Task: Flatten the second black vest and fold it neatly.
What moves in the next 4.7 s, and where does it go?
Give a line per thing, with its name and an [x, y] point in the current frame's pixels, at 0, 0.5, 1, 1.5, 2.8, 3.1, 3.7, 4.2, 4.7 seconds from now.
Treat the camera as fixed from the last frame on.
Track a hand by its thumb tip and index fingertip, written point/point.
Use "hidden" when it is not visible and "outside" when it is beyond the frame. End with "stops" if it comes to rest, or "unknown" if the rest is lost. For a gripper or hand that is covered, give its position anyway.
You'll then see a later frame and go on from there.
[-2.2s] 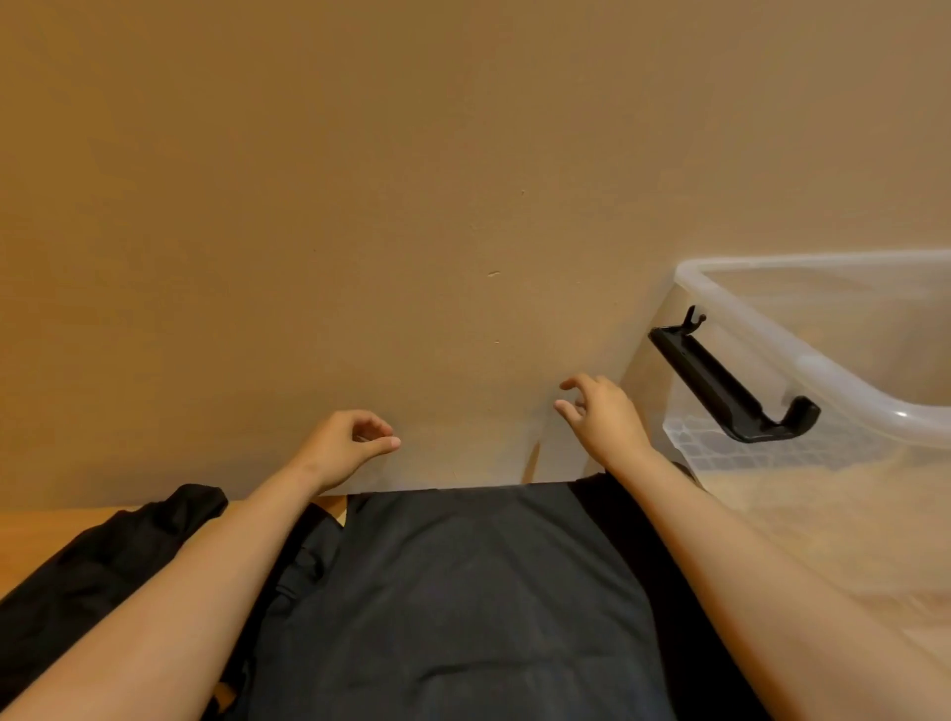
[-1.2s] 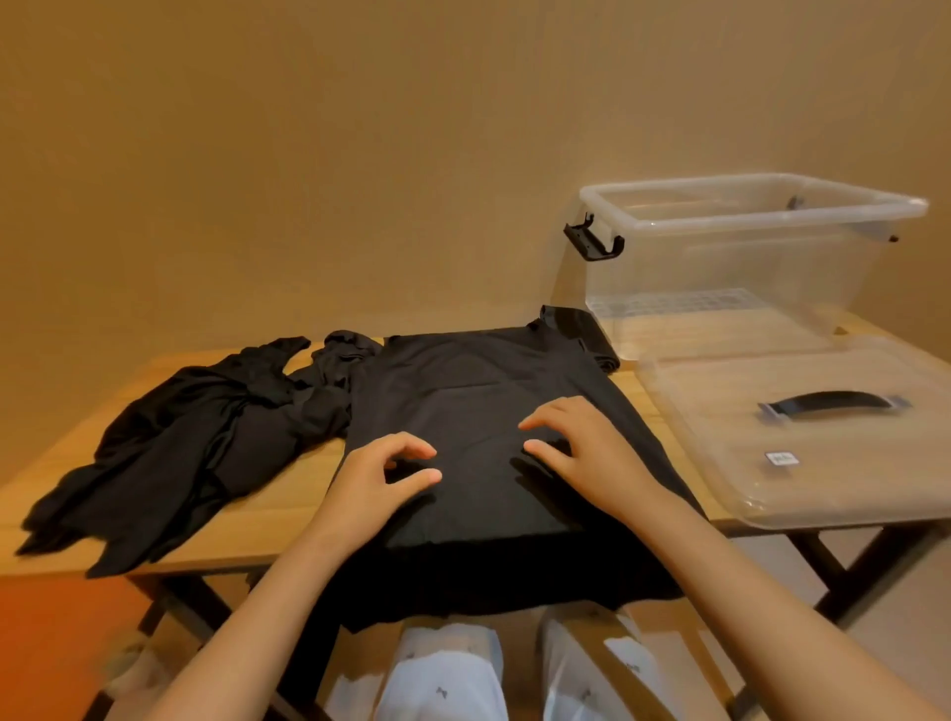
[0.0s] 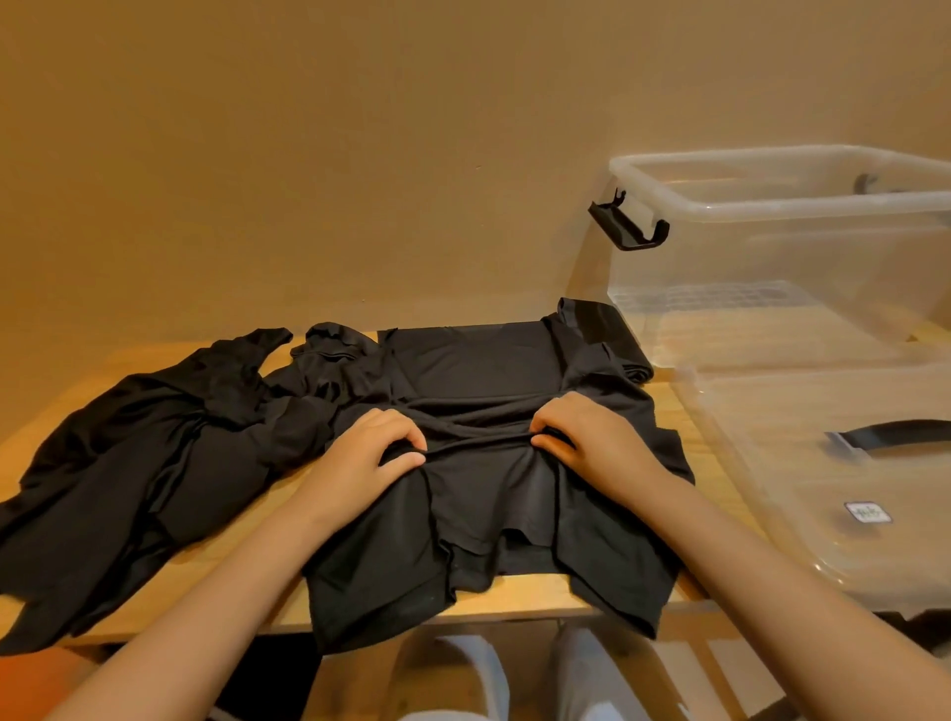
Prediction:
black vest: [487, 446] [491, 448] [494, 469] [498, 477] [489, 456] [492, 470] [492, 474] stops
left hand: [423, 458]/[425, 455] [421, 548]/[420, 528] [401, 688]/[397, 603] [327, 649]/[333, 608] [263, 517]/[287, 509] [274, 606]/[298, 575] [270, 639]/[294, 608] [255, 634]/[284, 614] [242, 574]/[259, 573]
right hand: [531, 438]/[534, 434] [561, 532]/[546, 496] [608, 644]/[595, 550] [695, 608]/[670, 574] [678, 523]/[670, 514] [685, 569]/[670, 556] [708, 569]/[680, 528] [705, 599]/[686, 559] [736, 557]/[705, 539]

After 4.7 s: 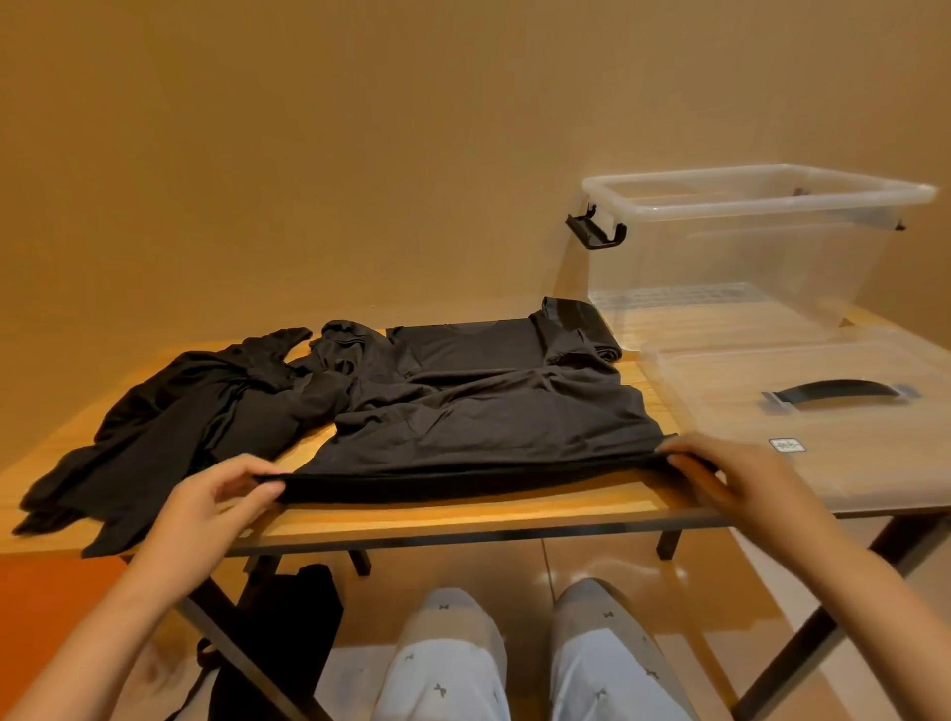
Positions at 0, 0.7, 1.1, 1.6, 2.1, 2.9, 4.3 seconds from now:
black vest: [478, 413] [480, 415] [461, 380] [473, 469] [476, 494] [478, 467] [406, 199]
left hand: [281, 489]/[295, 483] [244, 402]/[258, 393] [172, 339]/[184, 323] [207, 537]/[224, 547] [211, 579]/[206, 581] [183, 472]/[225, 453] [154, 123]/[169, 110]
right hand: [667, 464]/[643, 453] [683, 387]/[664, 373] [756, 293]/[728, 273] [718, 463]/[706, 472] [731, 498]/[730, 517] [729, 385]/[707, 390] [593, 60]/[584, 64]

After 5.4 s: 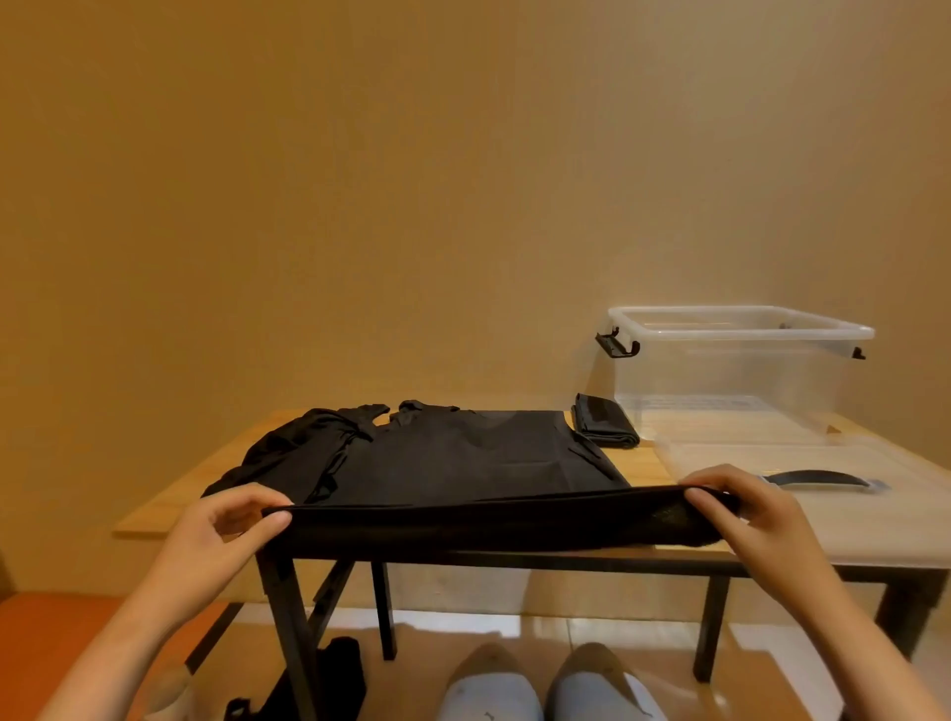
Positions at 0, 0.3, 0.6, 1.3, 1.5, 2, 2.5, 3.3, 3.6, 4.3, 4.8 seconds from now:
black vest: [483, 483] [493, 508] [504, 464] [484, 465] [488, 462] [499, 421] [505, 462] [504, 469] [503, 461] [522, 381] [516, 419]
left hand: [288, 515]/[301, 515] [315, 512]/[328, 510] [358, 406]/[367, 403] [407, 396]/[405, 397] [414, 397]/[409, 390] [463, 482]/[472, 457] [459, 569]/[460, 516] [388, 512]/[392, 509] [381, 465]/[383, 467] [360, 250]/[372, 262] [367, 260]/[375, 267]
right hand: [694, 499]/[676, 485] [670, 491]/[656, 485] [630, 402]/[622, 396] [575, 382]/[573, 377] [569, 387]/[573, 373] [546, 463]/[537, 446] [567, 540]/[567, 503] [635, 493]/[631, 492] [639, 453]/[634, 455] [682, 253]/[681, 253] [672, 261]/[667, 267]

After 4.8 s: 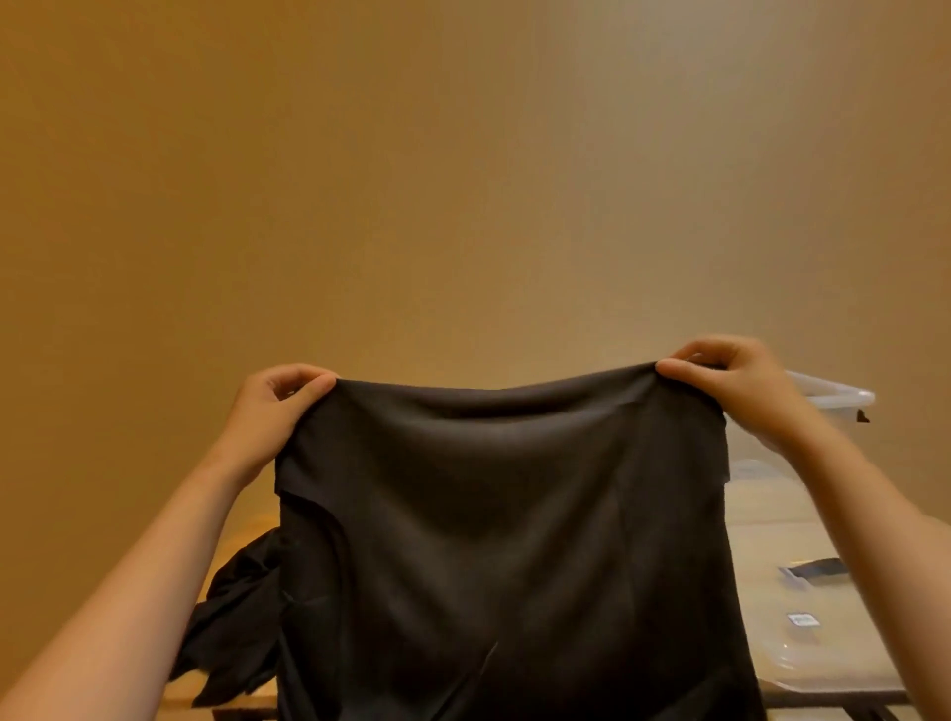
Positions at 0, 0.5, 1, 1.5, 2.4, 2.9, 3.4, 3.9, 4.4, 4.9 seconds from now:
black vest: [505, 557] [509, 602] [506, 583] [510, 573] [514, 575] [516, 591] [509, 601] [487, 591] [497, 616] [497, 616]
left hand: [335, 377]/[344, 383] [404, 482]/[408, 490] [415, 482]/[417, 487] [450, 509]/[452, 492] [528, 638]/[527, 581] [650, 704]/[631, 622] [584, 683]/[617, 654] [443, 641]/[469, 641] [464, 702]/[495, 667] [450, 667]/[467, 682]
right hand: [658, 362]/[654, 367] [598, 464]/[605, 471] [586, 466]/[594, 472] [581, 499]/[577, 488] [613, 628]/[607, 581] [627, 605]/[608, 572] [641, 639]/[613, 625] [604, 693]/[578, 605] [644, 692]/[631, 640] [685, 671]/[660, 644]

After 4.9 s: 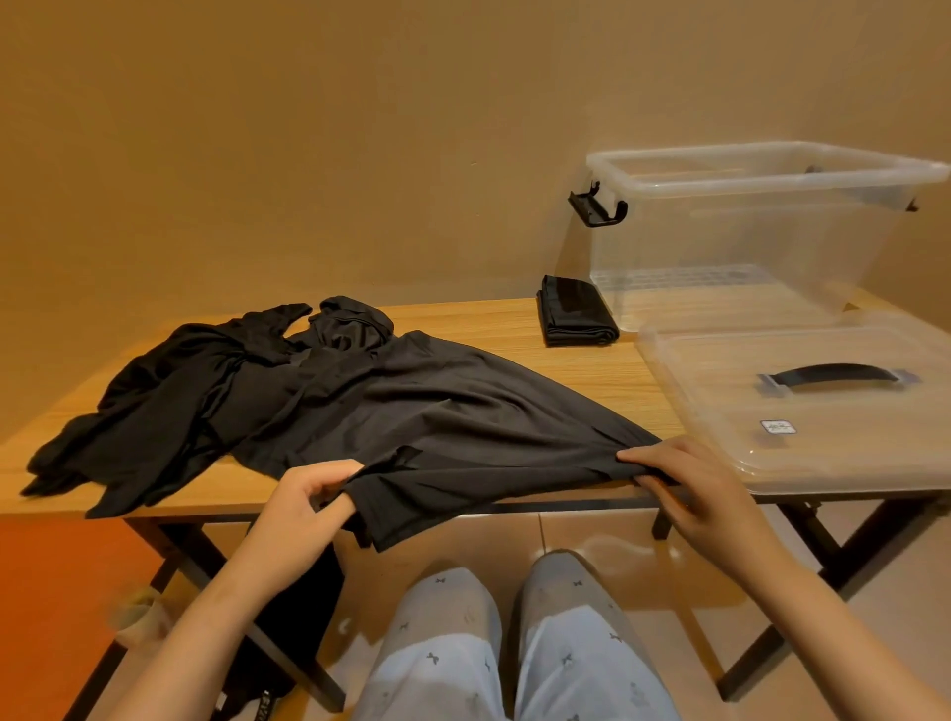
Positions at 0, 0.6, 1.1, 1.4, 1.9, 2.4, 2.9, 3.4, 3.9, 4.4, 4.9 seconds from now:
black vest: [431, 428] [441, 406] [486, 277] [494, 193] [445, 155] [462, 268] [468, 394] [462, 399] [458, 404] [471, 440] [487, 484]
left hand: [374, 479]/[394, 493] [330, 407]/[361, 398] [291, 119]/[319, 115] outside outside [327, 283]/[351, 278] [354, 482]/[372, 450] [343, 510]/[371, 482] [316, 480]/[338, 481] [317, 501]/[343, 502] [297, 496]/[327, 509]
right hand: [640, 478]/[617, 451] [664, 378]/[648, 362] [750, 61]/[749, 27] outside outside [613, 217]/[608, 206] [615, 451]/[602, 439] [620, 466]/[610, 456] [623, 469]/[619, 469] [698, 493]/[678, 476] [729, 484]/[705, 465]

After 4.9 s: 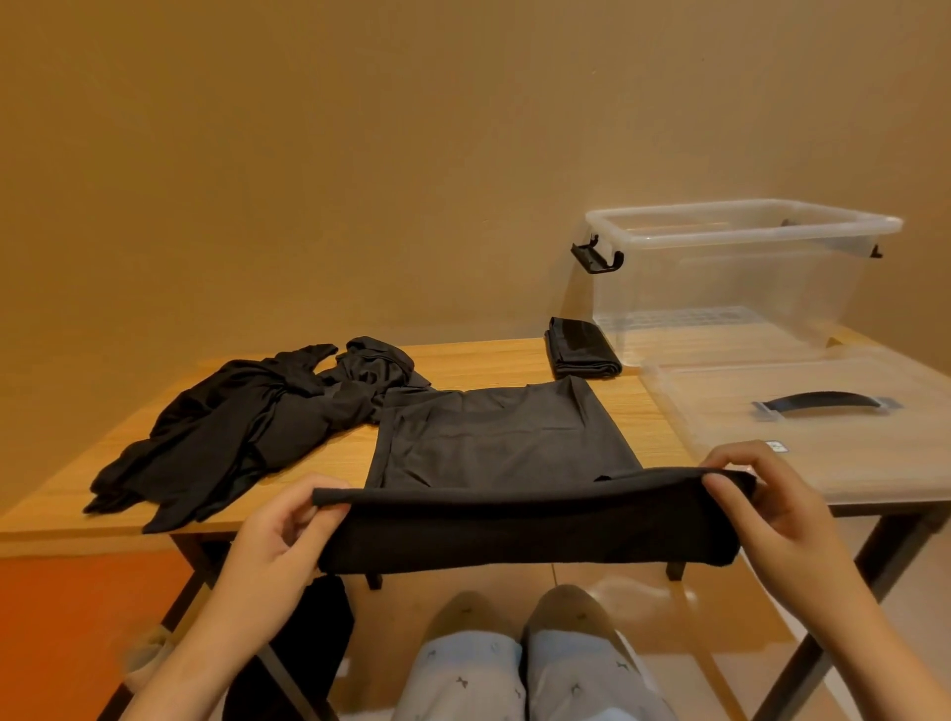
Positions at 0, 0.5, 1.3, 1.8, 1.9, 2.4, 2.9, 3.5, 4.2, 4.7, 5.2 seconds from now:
black vest: [513, 483] [520, 511] [497, 478] [501, 480] [501, 480] [505, 469] [509, 285] [510, 419] [522, 442] [533, 451] [501, 457]
left hand: [347, 500]/[375, 509] [353, 505]/[376, 505] [385, 412]/[387, 421] [401, 416]/[398, 391] [415, 422]/[422, 394] [417, 414]/[417, 414] [398, 283]/[407, 274] [470, 419]/[460, 380] [619, 536]/[619, 445] [581, 509]/[607, 495] [466, 496]/[494, 493]
right hand: [715, 477]/[697, 467] [701, 477]/[690, 470] [572, 382]/[572, 376] [576, 402]/[573, 380] [579, 403]/[573, 388] [590, 383]/[582, 382] [630, 266]/[619, 254] [533, 411]/[536, 390] [600, 436]/[591, 404] [626, 453]/[617, 426] [634, 523]/[615, 500]

